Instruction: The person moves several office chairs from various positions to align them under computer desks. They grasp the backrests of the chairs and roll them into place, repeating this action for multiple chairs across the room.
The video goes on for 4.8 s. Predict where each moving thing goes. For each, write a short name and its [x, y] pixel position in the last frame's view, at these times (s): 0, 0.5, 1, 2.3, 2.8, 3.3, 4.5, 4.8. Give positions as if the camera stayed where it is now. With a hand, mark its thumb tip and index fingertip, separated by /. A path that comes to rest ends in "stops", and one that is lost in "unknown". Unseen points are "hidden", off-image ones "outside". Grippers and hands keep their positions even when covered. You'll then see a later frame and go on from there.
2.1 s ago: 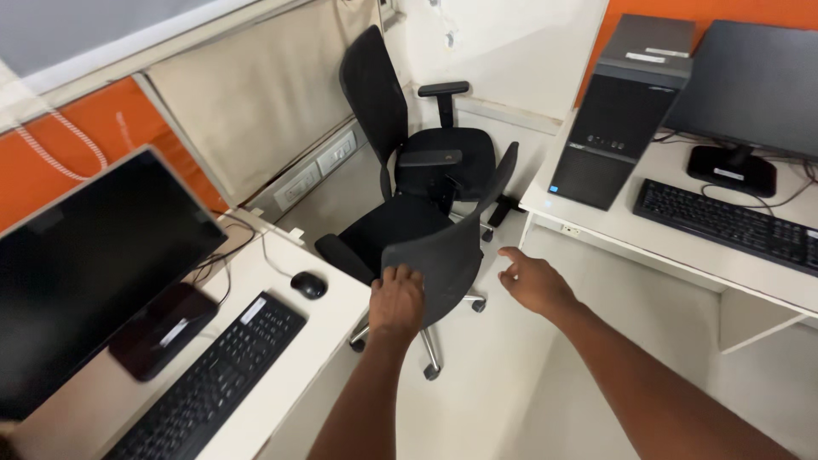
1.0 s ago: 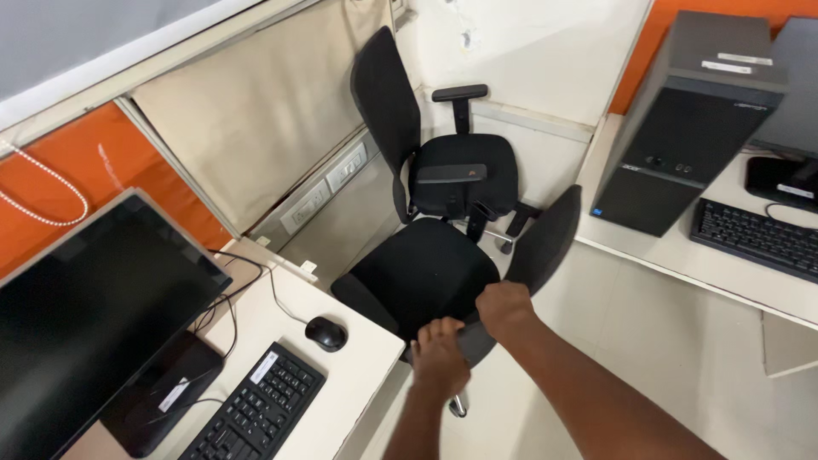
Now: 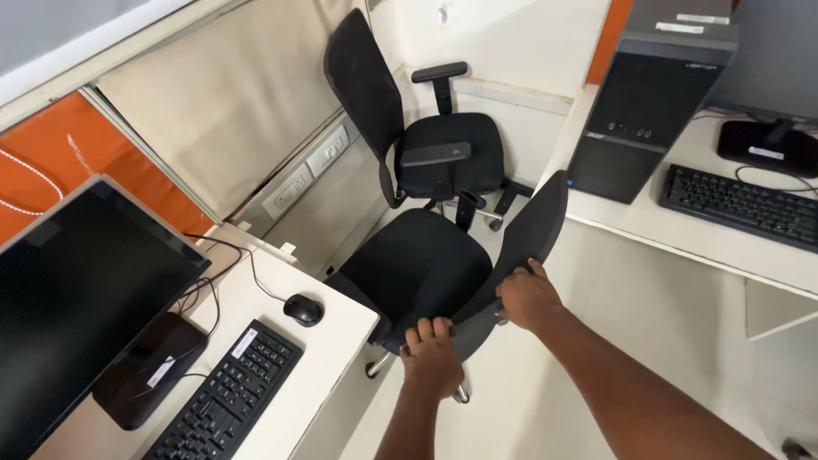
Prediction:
black office chair with a missing armrest pad: [435, 279] [442, 292] [463, 318] [502, 379] [509, 427] [507, 421] [634, 459] outside
left hand: [447, 369]/[441, 324] [474, 394]/[463, 343] [491, 432]/[482, 371] outside/[500, 441] outside/[402, 451] outside/[408, 422] outside/[547, 437] outside/[600, 444]
right hand: [502, 316]/[501, 298] [523, 325]/[516, 311] [542, 353]/[537, 338] [598, 407]/[592, 381] outside [625, 443]/[624, 442] outside outside

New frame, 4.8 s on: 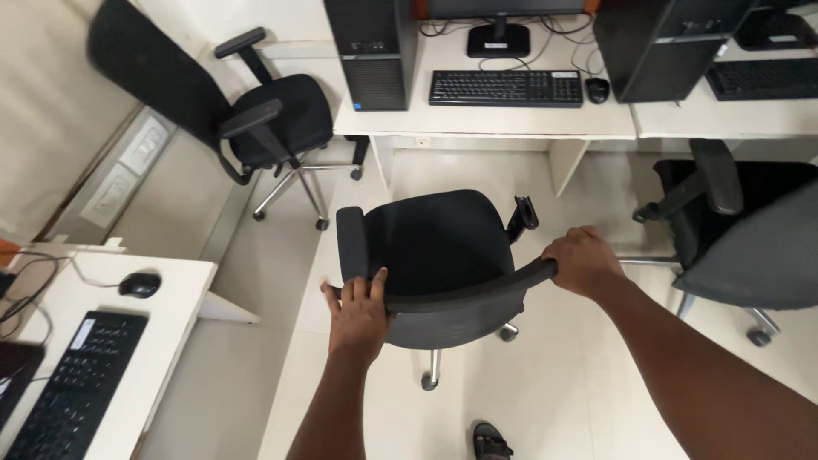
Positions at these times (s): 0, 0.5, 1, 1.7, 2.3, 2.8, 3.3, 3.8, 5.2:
black office chair with a missing armrest pad: [441, 266] [466, 258] [495, 243] [507, 227] [511, 215] [514, 208] [505, 211] stops
left hand: [395, 313]/[379, 269] [418, 292]/[427, 280] [424, 241]/[428, 244] [449, 242]/[455, 238] [476, 228]/[467, 214] [501, 221]/[478, 206] [485, 229]/[463, 215] [476, 218]/[462, 210] [457, 185]/[478, 162]
right hand: [558, 269]/[547, 265] [599, 279]/[584, 266] [534, 284]/[548, 265] [586, 255]/[570, 245] [582, 234]/[577, 227] [586, 218]/[581, 218] [571, 223]/[558, 218] [571, 215]/[559, 213] [493, 220]/[478, 217]

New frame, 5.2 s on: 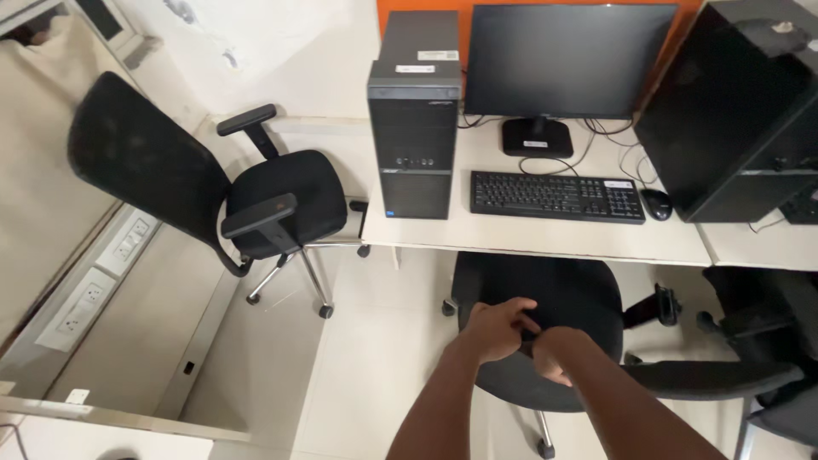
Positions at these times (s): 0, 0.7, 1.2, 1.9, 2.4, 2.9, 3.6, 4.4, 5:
black office chair with an orange-marked armrest: [249, 194] [249, 194] [249, 194] [265, 197] [271, 213] [275, 211] [285, 219] [281, 245] [287, 268]
left hand: [512, 337]/[536, 305] [304, 255]/[313, 251] [223, 240]/[230, 237] [164, 207]/[154, 198] [147, 214]/[149, 218] [217, 225]/[211, 236] [192, 227]/[199, 213] [272, 274]/[261, 256] [293, 300]/[287, 286]
right hand: [556, 379]/[529, 361] [393, 263]/[383, 258] [310, 241]/[306, 244] [288, 230]/[287, 235] [303, 246]/[301, 251] [254, 210]/[267, 223] [265, 217]/[270, 208] [315, 247]/[306, 217] [341, 246]/[331, 236]

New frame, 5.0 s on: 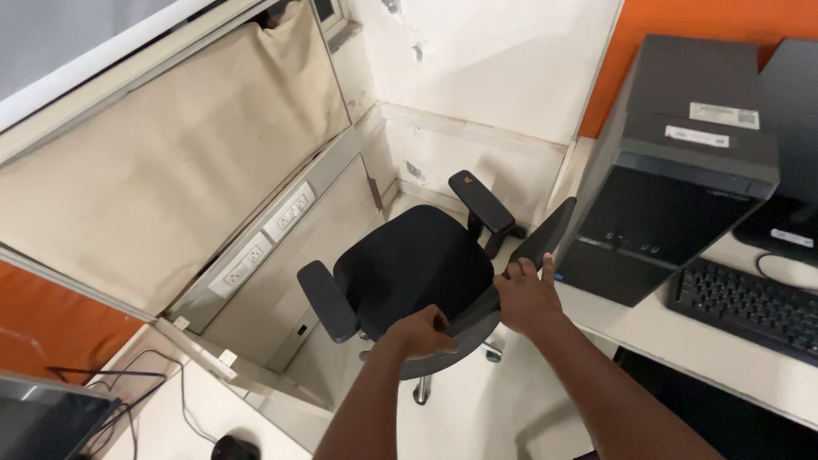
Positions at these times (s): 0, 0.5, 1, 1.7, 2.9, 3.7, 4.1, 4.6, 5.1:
black office chair with an orange-marked armrest: [424, 284] [401, 332] [373, 373] [383, 455] outside outside outside outside hidden
left hand: [451, 353]/[442, 328] [392, 400]/[409, 368] [371, 439]/[395, 404] outside outside outside outside outside outside
right hand: [511, 302]/[499, 284] [474, 361]/[465, 344] [467, 399]/[464, 379] [479, 455]/[475, 433] outside outside outside outside outside

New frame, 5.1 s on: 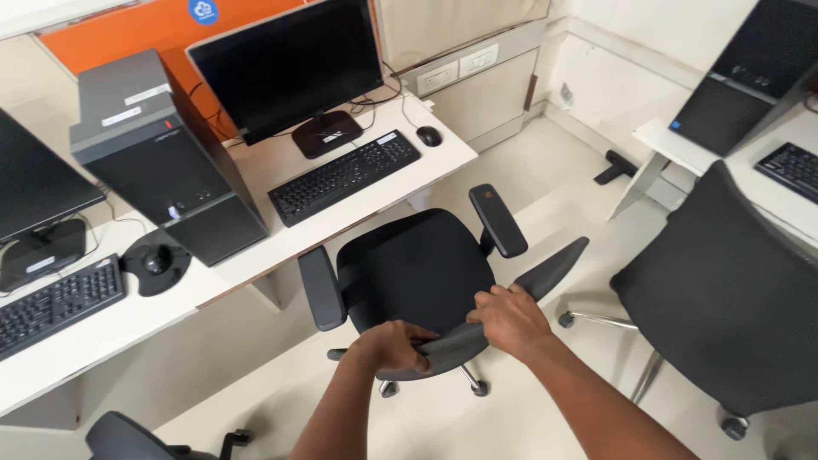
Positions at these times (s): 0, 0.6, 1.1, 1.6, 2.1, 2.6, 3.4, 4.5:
black office chair with an orange-marked armrest: [422, 291] [379, 281] [382, 265] [383, 267] [388, 274] [383, 274] stops
black office chair with a ribbed backrest: [141, 445] [141, 445] [141, 445] [141, 445] [141, 445] [141, 445] [141, 445] outside
left hand: [423, 373]/[434, 340] [377, 327]/[380, 310] [373, 295]/[376, 283] [388, 287]/[395, 279] [388, 284]/[392, 281] [386, 324]/[383, 272] [180, 426]/[187, 397] outside
right hand: [492, 322]/[473, 322] [441, 306]/[440, 296] [445, 265]/[426, 266] [460, 268]/[442, 251] [458, 291]/[445, 246] [447, 321]/[439, 266] [295, 421]/[266, 353] [150, 459]/outside

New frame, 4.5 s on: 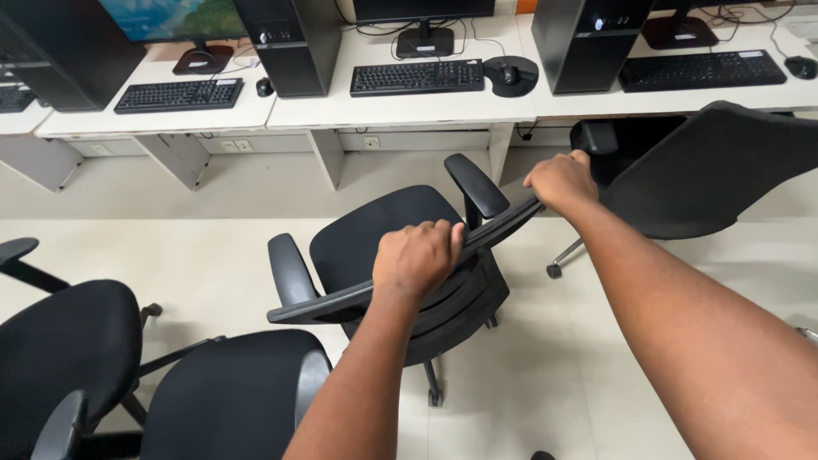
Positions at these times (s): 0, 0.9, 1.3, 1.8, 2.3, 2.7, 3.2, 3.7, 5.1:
black office chair with a ribbed backrest: [403, 275] [408, 224] [416, 195] [417, 190] [425, 197] [423, 195] [421, 191] [425, 184] [421, 191]
left hand: [461, 227]/[440, 246] [400, 153]/[388, 166] [368, 125]/[364, 142] [363, 126]/[367, 133] [381, 136]/[384, 146] [383, 139]/[387, 151] [396, 137]/[398, 148] [398, 140]/[400, 153] [388, 211]/[393, 180]
right hand: [537, 180]/[528, 189] [513, 135]/[507, 150] [496, 110]/[493, 124] [497, 114]/[496, 128] [523, 137]/[512, 152] [529, 142]/[515, 154] [538, 130]/[521, 141] [533, 126]/[521, 138] [507, 156]/[524, 128]

